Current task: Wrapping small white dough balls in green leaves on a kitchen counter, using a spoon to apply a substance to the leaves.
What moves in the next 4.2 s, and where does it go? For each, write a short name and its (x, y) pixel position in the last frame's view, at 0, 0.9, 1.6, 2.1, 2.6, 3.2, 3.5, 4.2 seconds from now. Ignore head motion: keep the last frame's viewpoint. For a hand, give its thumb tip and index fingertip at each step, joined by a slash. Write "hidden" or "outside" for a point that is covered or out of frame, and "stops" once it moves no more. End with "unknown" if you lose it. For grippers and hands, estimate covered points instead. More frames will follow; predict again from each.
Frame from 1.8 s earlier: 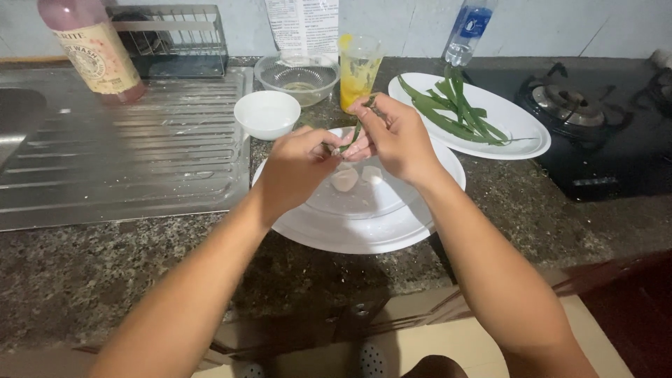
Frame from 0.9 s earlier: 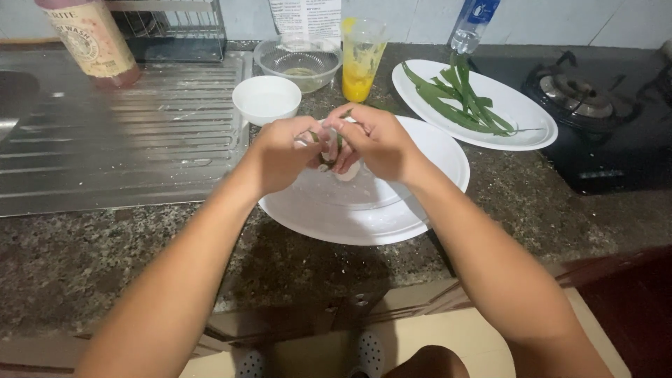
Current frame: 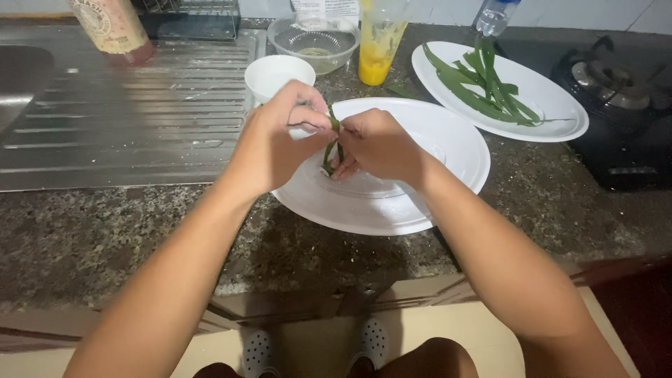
left hand: (328, 138)/(326, 114) (322, 125)/(315, 122) (322, 141)/(326, 145) (316, 139)/(320, 149) (319, 144)/(317, 154) (328, 148)/(324, 151) (315, 147)/(327, 150) (311, 149)/(322, 149)
right hand: (328, 142)/(325, 160) (328, 159)/(323, 159) (328, 160)/(320, 150) (329, 173)/(321, 149) (333, 170)/(324, 161) (332, 167)/(322, 163) (335, 165)/(324, 160) (347, 179)/(343, 175)

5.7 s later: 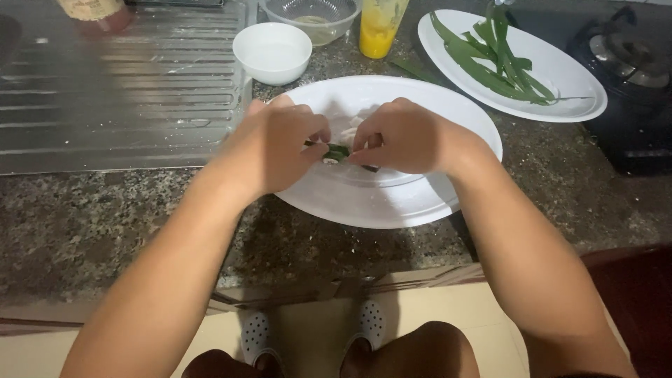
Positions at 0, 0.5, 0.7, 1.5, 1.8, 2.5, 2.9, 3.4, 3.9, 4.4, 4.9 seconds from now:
green leaf strip tied around a white dough piece: (335, 153) (336, 155) (337, 156) (340, 148) (344, 113) (343, 89) (337, 75) (337, 70) (329, 61) (330, 62) (337, 73)
left hand: (320, 146)/(322, 144) (319, 149)/(320, 146) (318, 150)/(329, 138) (343, 156)/(339, 144) (335, 131)/(352, 115) (341, 99)/(357, 84) (332, 79)/(346, 74) (329, 73)/(337, 51) (314, 54)/(313, 69) (315, 72)/(303, 55) (305, 75)/(313, 70)
right hand: (353, 154)/(357, 155) (354, 155)/(360, 160) (357, 158)/(366, 162) (359, 153)/(366, 154) (362, 129)/(341, 88) (352, 95)/(355, 89) (352, 86)/(347, 69) (358, 72)/(350, 68) (359, 70)/(352, 58) (363, 68)/(351, 63) (371, 59)/(359, 65)

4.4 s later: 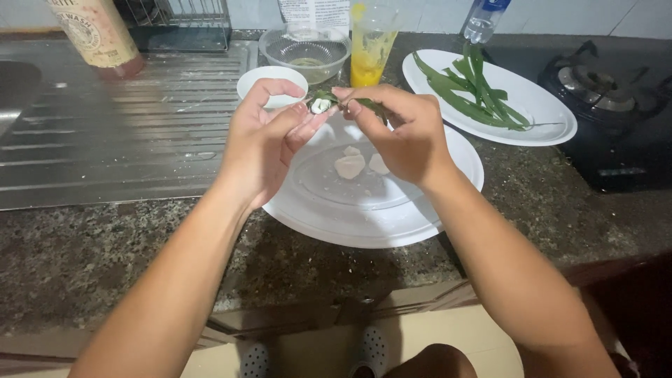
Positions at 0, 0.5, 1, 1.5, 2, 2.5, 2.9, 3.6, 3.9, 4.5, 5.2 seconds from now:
green leaf strip tied around a white dough piece: (322, 102) (328, 110) (347, 115) (343, 129) (341, 129) (339, 119) (326, 121) (334, 133) (327, 141) (333, 136) (334, 139)
left hand: (310, 110)/(299, 96) (301, 112)/(308, 109) (313, 122)/(321, 120) (329, 135)/(325, 121) (332, 132)/(324, 111) (324, 116)/(328, 126) (315, 102)/(329, 108) (328, 113)/(320, 123) (325, 114)/(322, 126) (329, 117)/(337, 119) (318, 137)/(334, 148)
right hand: (351, 106)/(340, 102) (357, 99)/(348, 104) (372, 88)/(370, 91) (358, 110)/(373, 120) (361, 108)/(375, 116) (364, 101)/(373, 110) (350, 107)/(365, 119) (346, 122)/(336, 126) (338, 132)/(326, 131) (342, 127)/(332, 126) (341, 135)/(343, 125)

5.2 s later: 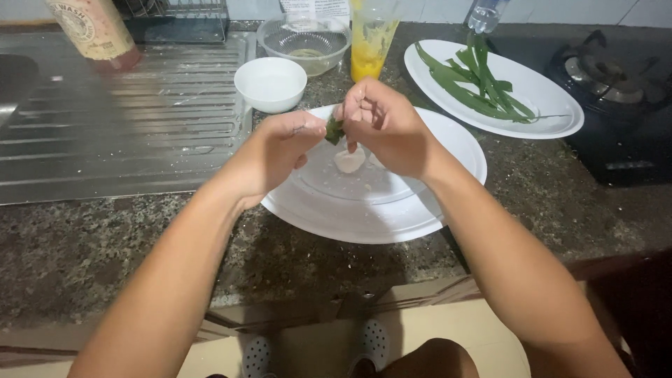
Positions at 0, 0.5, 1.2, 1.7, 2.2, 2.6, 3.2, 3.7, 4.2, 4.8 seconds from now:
green leaf strip tied around a white dough piece: (333, 131) (323, 143) (328, 166) (336, 168) (332, 170) (335, 171) (336, 169) (330, 169) (327, 175) (318, 175)
left hand: (316, 129)/(332, 141) (312, 139)/(316, 150) (320, 152)/(324, 153) (326, 152)/(328, 158) (326, 161)/(330, 166) (321, 160)/(325, 165) (324, 161)/(329, 164) (313, 167)/(315, 174) (301, 168)/(304, 175) (308, 171)/(305, 170)
right hand: (339, 127)/(342, 117) (329, 152)/(327, 135) (336, 167)/(339, 163) (328, 150)/(339, 173) (338, 167)/(337, 168) (335, 165)/(332, 171) (349, 158)/(362, 174) (352, 160)/(363, 172) (360, 162)/(374, 172) (334, 174)/(343, 176)

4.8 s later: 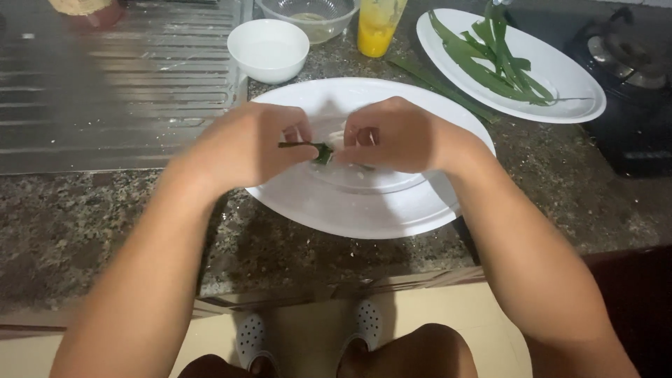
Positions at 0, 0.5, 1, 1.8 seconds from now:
green leaf strip tied around a white dough piece: (322, 154) (324, 159) (325, 163) (435, 47)
left hand: (312, 149)/(309, 149) (309, 149)/(308, 154) (313, 149)/(307, 160) (299, 83)/(317, 64)
right hand: (340, 154)/(350, 157) (348, 155)/(360, 162) (352, 160)/(369, 168) (423, 70)/(442, 61)

